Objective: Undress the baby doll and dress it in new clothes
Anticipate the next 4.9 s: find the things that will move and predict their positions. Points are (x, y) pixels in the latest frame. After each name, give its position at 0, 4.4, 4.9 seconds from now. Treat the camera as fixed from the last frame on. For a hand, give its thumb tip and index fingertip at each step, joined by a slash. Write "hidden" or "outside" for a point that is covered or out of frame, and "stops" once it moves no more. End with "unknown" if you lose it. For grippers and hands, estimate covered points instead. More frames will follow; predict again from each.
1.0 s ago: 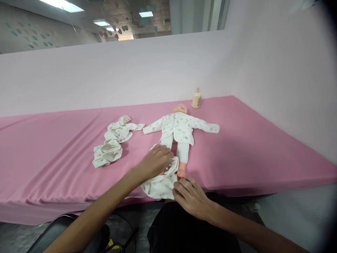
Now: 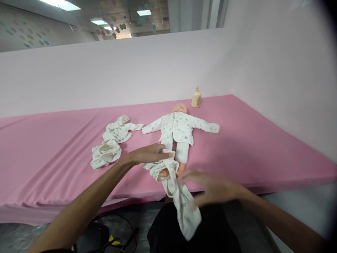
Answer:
white patterned baby pants: hidden (174, 158) (180, 161)
right hand: (192, 204)/(179, 185) (206, 169)/(198, 160) (183, 162)/(178, 159)

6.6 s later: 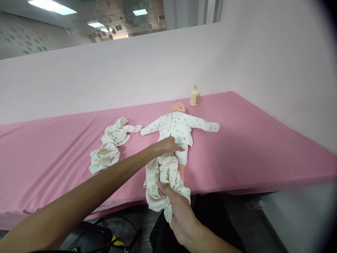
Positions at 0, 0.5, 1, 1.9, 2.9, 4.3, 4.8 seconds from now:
white patterned baby pants: (166, 179) (168, 187) (173, 188) (186, 184) (179, 169) (182, 167) (180, 162)
left hand: (186, 152)/(176, 150) (194, 156)/(184, 146) (191, 148)/(187, 144) (191, 152)/(181, 141) (183, 180)/(185, 164) (176, 171)/(180, 164) (176, 169)/(178, 158)
right hand: (162, 183)/(161, 175) (161, 190)/(162, 190) (182, 181)/(179, 177) (192, 176)/(191, 167) (187, 161)/(178, 158) (186, 177)/(190, 158) (190, 165)/(190, 160)

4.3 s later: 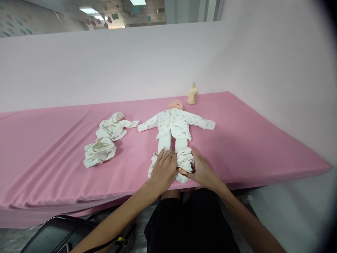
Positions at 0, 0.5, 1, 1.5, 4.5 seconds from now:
white patterned baby pants: (179, 162) (177, 156) (178, 156) (172, 160) (176, 150)
left hand: (173, 165)/(177, 159) (173, 164)/(175, 153) (175, 162)/(178, 155) (153, 159)/(155, 154) unknown
right hand: (183, 171)/(187, 153) (186, 160)/(186, 155) (185, 161)/(183, 150) (194, 147)/(189, 141) (185, 128)/(191, 134)

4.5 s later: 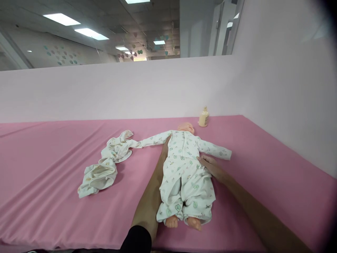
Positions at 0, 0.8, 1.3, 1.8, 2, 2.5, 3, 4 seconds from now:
white patterned baby pants: (186, 186) (186, 184) (189, 185) (186, 187) (186, 185) (189, 177) (188, 177) (182, 177)
right hand: (198, 158)/(205, 165) (182, 142)/(183, 146) (185, 130)/(182, 129) (169, 164)/(178, 160) (168, 154)/(174, 156) (176, 134)/(178, 134) (200, 157)/(200, 160) (195, 142)/(192, 143)

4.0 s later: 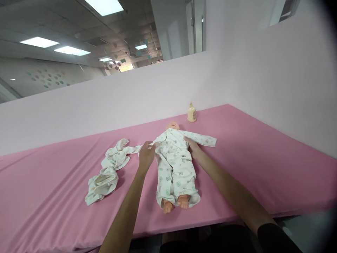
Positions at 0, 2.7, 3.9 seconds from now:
left hand: (157, 144)/(155, 142) (157, 205)/(161, 191) (152, 213)/(157, 214)

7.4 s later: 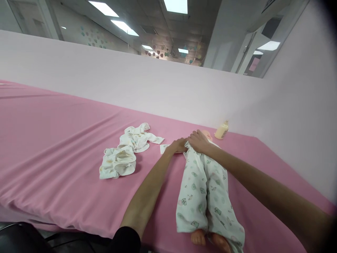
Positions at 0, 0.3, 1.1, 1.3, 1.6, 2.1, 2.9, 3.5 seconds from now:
white patterned baby pants: (204, 186) (206, 185) (208, 199) (209, 197) (211, 199) (208, 193) (208, 194) (206, 190)
left hand: (188, 149)/(189, 144) (191, 141)/(189, 142) (195, 160)/(193, 164) (200, 161)/(200, 159) (223, 170)/(223, 170) (222, 161)/(222, 159) (218, 159)/(223, 157) (205, 147)/(203, 143)
right hand: (191, 143)/(191, 142) (210, 146)/(211, 143) (227, 170)/(224, 169) (229, 162)/(227, 157) (230, 154)/(230, 158) (225, 162)/(231, 169) (234, 173)/(239, 178) (230, 151)/(229, 157)

